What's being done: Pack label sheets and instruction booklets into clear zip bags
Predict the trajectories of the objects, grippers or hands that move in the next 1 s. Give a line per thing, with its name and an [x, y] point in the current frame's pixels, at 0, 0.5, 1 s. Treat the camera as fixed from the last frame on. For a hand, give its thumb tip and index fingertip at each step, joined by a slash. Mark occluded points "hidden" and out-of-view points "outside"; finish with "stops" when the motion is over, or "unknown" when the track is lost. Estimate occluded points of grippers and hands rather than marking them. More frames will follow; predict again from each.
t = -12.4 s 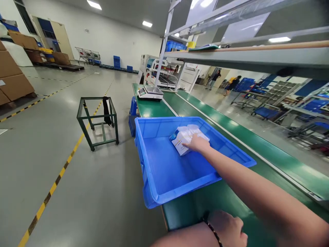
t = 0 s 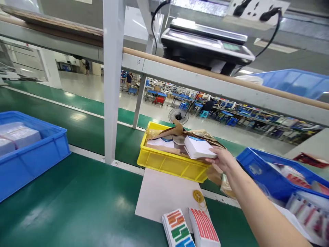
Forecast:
stack of white and blue instruction booklets: [199, 148] outside outside
right hand: [203, 144]/[203, 143] outside outside

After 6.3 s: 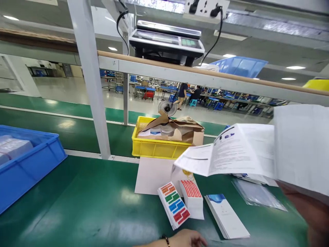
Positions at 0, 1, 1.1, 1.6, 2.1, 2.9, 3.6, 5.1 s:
stack of white and blue instruction booklets: hidden [262, 234] [241, 233] [204, 233] [208, 239] [211, 242] outside outside
left hand: outside/[208, 243] [180, 206]/[207, 213] [181, 207]/[206, 214] [182, 209]/[205, 216] outside/[198, 221] [204, 246]/[200, 226] [210, 242]/[200, 223] outside

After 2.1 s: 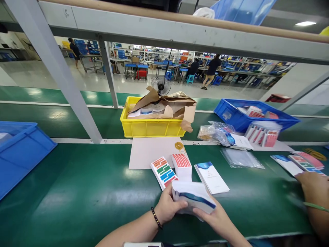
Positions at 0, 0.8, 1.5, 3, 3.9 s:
stack of white and blue instruction booklets: [192, 197] [196, 198] [196, 210] [205, 226] [215, 176]
left hand: [188, 203]/[185, 185] [189, 202]/[187, 188] [194, 199]/[187, 185] [202, 223]/[198, 209] [199, 224]/[194, 220]
right hand: [195, 205]/[193, 188] [200, 205]/[201, 190] [202, 202]/[198, 195] [209, 206]/[201, 202] [213, 167]/[213, 170]

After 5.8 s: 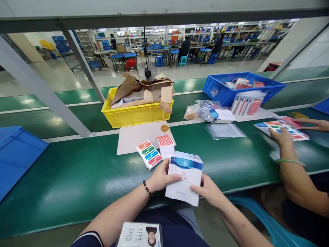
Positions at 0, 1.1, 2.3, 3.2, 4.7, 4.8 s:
stack of white and blue instruction booklets: [185, 178] [164, 167] [167, 183] [160, 181] [157, 190] [157, 190]
left hand: [182, 177]/[180, 162] [157, 165]/[157, 158] [159, 195]/[157, 171] [156, 177]/[158, 168] [142, 178]/[155, 180] [142, 178]/[155, 180]
right hand: [190, 185]/[185, 172] [182, 182]/[175, 161] [171, 190]/[170, 171] [165, 186]/[167, 167] [167, 173]/[162, 185] [167, 173]/[162, 185]

